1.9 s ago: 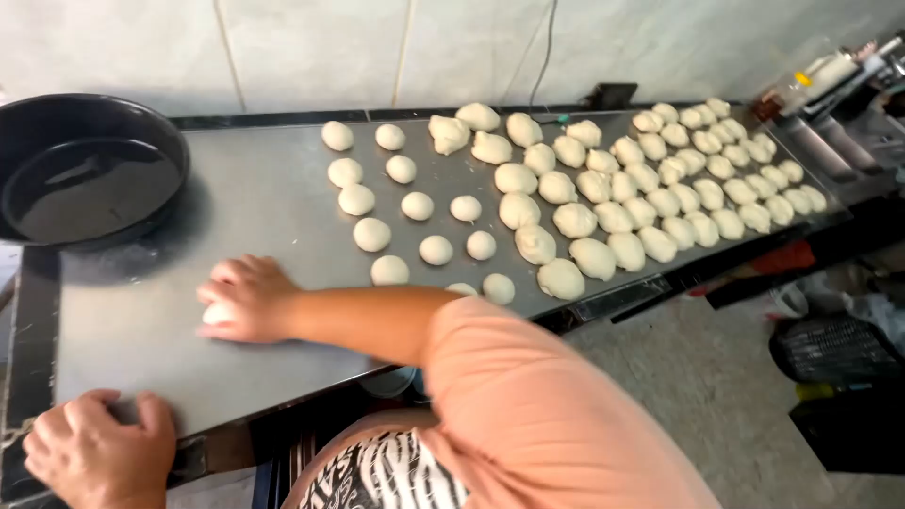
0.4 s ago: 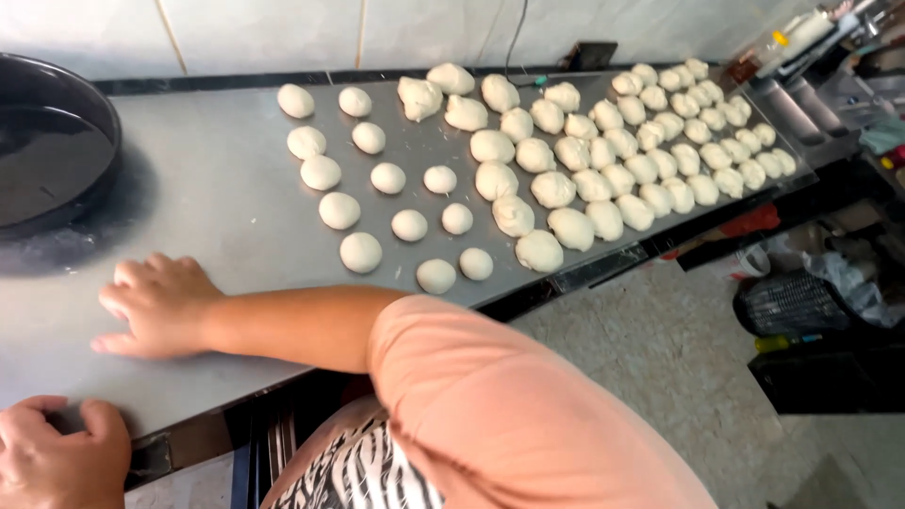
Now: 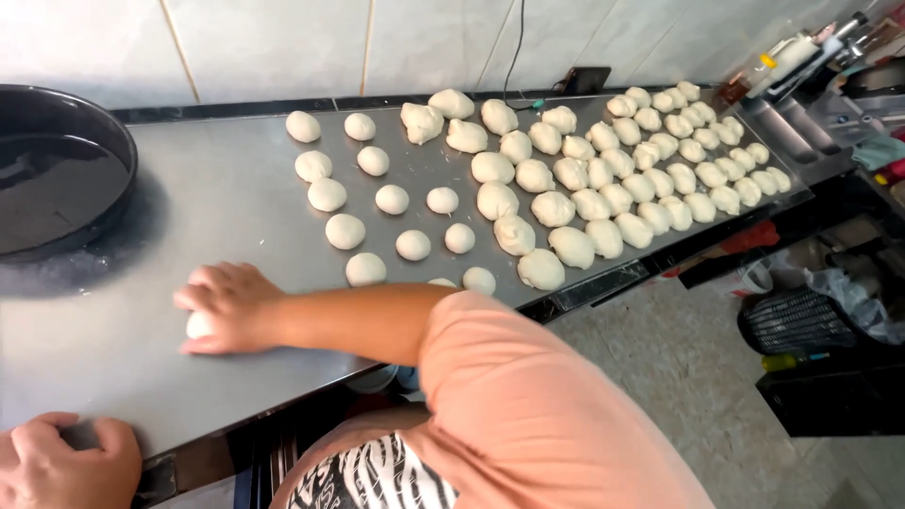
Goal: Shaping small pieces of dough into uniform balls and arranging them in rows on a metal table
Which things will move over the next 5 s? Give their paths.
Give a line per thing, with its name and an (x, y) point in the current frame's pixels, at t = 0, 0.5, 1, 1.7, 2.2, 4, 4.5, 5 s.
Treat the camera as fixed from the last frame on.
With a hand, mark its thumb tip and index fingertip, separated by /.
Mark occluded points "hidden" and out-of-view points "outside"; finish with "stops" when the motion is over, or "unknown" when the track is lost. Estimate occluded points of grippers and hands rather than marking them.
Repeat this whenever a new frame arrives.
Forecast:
small smooth dough ball: (201, 325) (240, 367) hidden hidden hidden (393, 191) (446, 152) (438, 176)
right hand: (189, 351)/(187, 302) (250, 384)/(225, 366) (148, 396)/(125, 358) (152, 384)/(116, 363) (85, 376)/(99, 336) (365, 207)/(345, 194) (418, 159)/(417, 142) (414, 117)/(420, 107)

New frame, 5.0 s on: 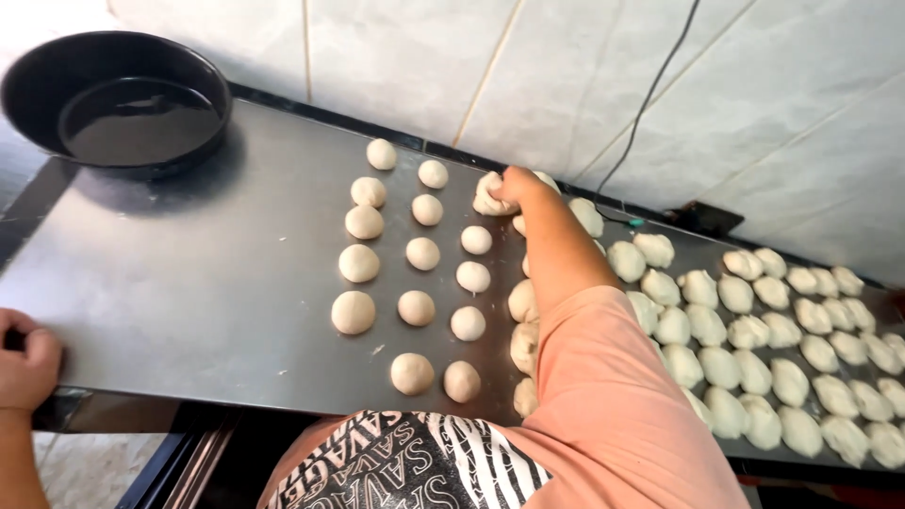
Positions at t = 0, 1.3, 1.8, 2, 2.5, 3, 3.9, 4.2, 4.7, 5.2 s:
lumpy dough piece: (493, 195) (319, 364) (267, 415) (226, 384) (231, 428) (224, 399) (186, 387) (207, 400) (184, 407) (191, 328)
left hand: (40, 329)/(35, 326) (301, 353)/(314, 366) (248, 440)/(280, 387) (248, 415)/(223, 348) (236, 445)/(217, 404) (216, 430)/(221, 353) (179, 410)/(174, 355) (196, 432)/(207, 383) (176, 410)/(169, 384) (77, 360)/(53, 300)
right hand: (490, 192)/(504, 184) (322, 393)/(317, 368) (253, 442)/(277, 434) (267, 392)/(286, 385) (204, 474)/(223, 424) (195, 450)/(207, 397) (200, 420)/(223, 377) (175, 449)/(189, 396) (157, 446)/(197, 388) (190, 354)/(168, 310)

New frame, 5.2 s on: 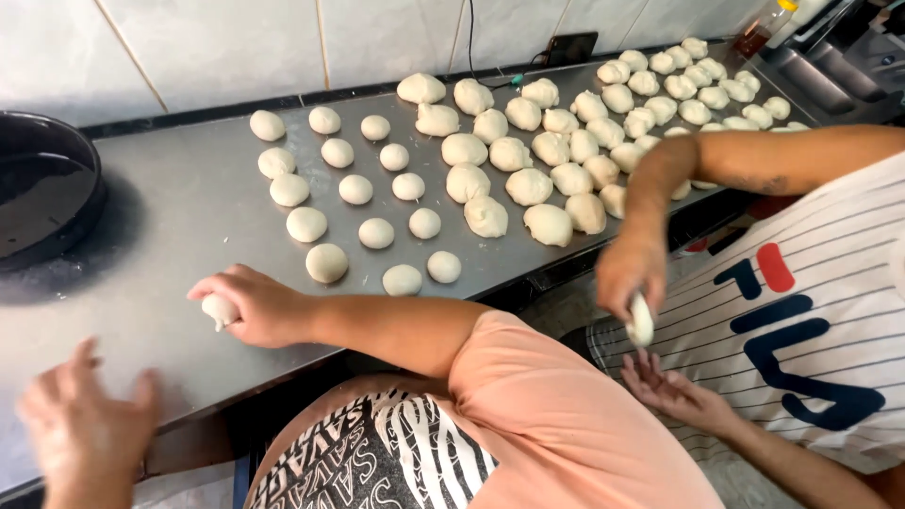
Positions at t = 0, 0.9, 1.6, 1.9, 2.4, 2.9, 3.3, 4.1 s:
lumpy dough piece: (219, 308) (173, 306) (193, 319) (202, 324) (192, 375) (188, 347) (185, 327) hidden
left hand: (144, 376)/(90, 342) (75, 408)/(61, 392) (66, 407)/(60, 392) (78, 407)/(72, 394) (63, 409)/(64, 394) (65, 420)/(73, 413) (76, 416)/(84, 407) (69, 409)/(75, 400)
right hand: (233, 324)/(192, 298) (164, 326)/(169, 296) (118, 372)/(108, 352) (216, 348)/(198, 298) (195, 379)/(176, 377) (130, 393)/(122, 380) (174, 350)/(159, 318) (71, 365)/(91, 327)

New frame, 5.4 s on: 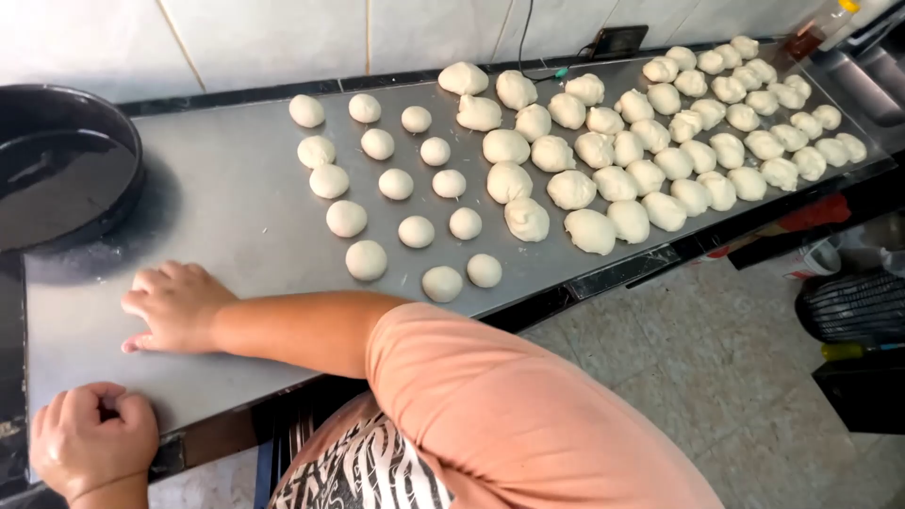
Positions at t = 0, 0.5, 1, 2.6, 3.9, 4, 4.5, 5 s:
lumpy dough piece: hidden (179, 286) (221, 279) (408, 100) stops
left hand: (112, 409)/(119, 401) (120, 408)/(124, 399) (115, 415)/(122, 401) (147, 417)/(142, 411) (146, 388)/(135, 395) (148, 387)/(134, 393) (151, 331)/(106, 298) (472, 382)/(467, 320)
right hand: (126, 350)/(138, 310) (156, 309)/(150, 264) (211, 293)/(215, 268) (388, 51)/(401, 54) (13, 198)/(65, 164) outside/(46, 150) (260, 258)/(163, 337) (396, 247)/(299, 280)

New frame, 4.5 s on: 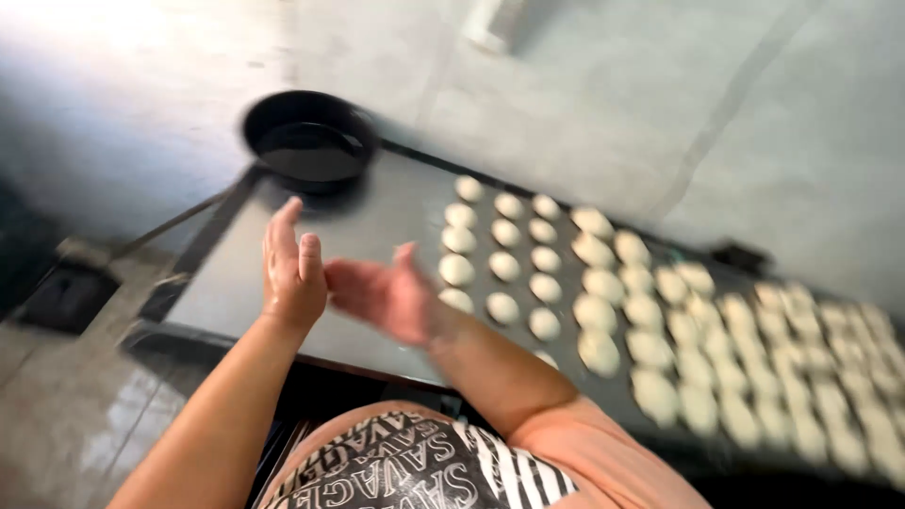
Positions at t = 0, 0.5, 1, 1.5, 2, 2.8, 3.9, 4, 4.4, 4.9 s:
creased dough piece: (598, 352) (598, 352) (598, 352) (586, 350) (591, 375) (575, 377) (420, 411) (427, 409) (392, 407) (363, 299)
left hand: (311, 244)/(298, 212) (511, 404)/(535, 343) (438, 340)/(425, 290) (485, 365)/(491, 344) (599, 397)/(588, 348) (581, 403)/(584, 358) (414, 430)/(432, 376) (423, 445)/(448, 387) (379, 417)/(372, 396) (287, 316)/(258, 276)
right hand: (412, 229)/(323, 247) (502, 271)/(418, 264) (644, 395)/(629, 364) (585, 349)/(599, 351) (590, 386)/(589, 368) (581, 395)/(563, 368) (431, 440)/(429, 412) (420, 439)/(424, 407) (390, 417)/(397, 373) (357, 315)/(356, 290)

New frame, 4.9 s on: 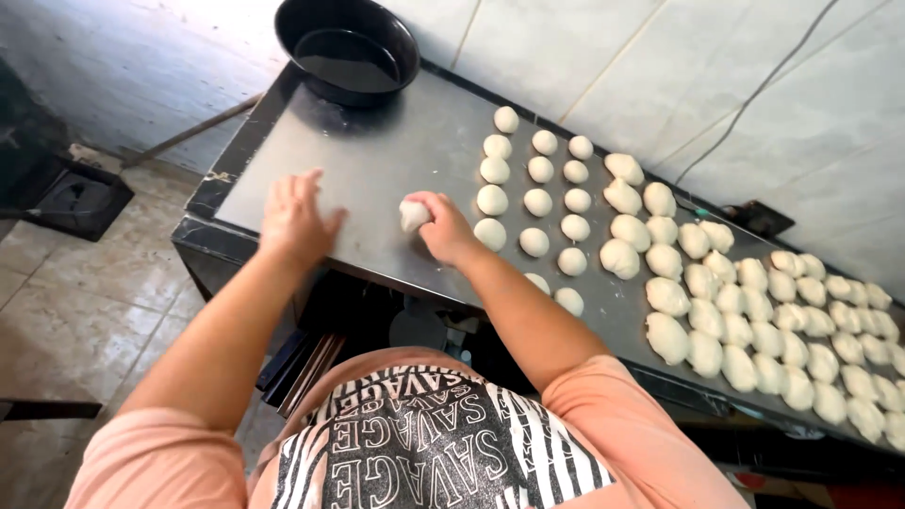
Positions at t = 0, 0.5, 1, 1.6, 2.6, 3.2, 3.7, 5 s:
creased dough piece: (414, 215) (397, 198) (380, 181) (380, 172) (387, 244) (376, 249) hidden (391, 246)
left hand: (344, 221)/(321, 178) (314, 213)/(296, 188) (294, 213)/(290, 197) (287, 213)/(290, 200) (291, 210)/(293, 201) (290, 210)/(292, 202) (294, 201)/(293, 197) (291, 208)/(288, 204)
right hand: (407, 229)/(408, 206) (327, 166)/(351, 160) (358, 190)/(373, 174) (362, 178)/(377, 165) (378, 260)/(375, 231) (371, 260)/(371, 235) (348, 222)/(340, 207) (389, 259)/(386, 233)

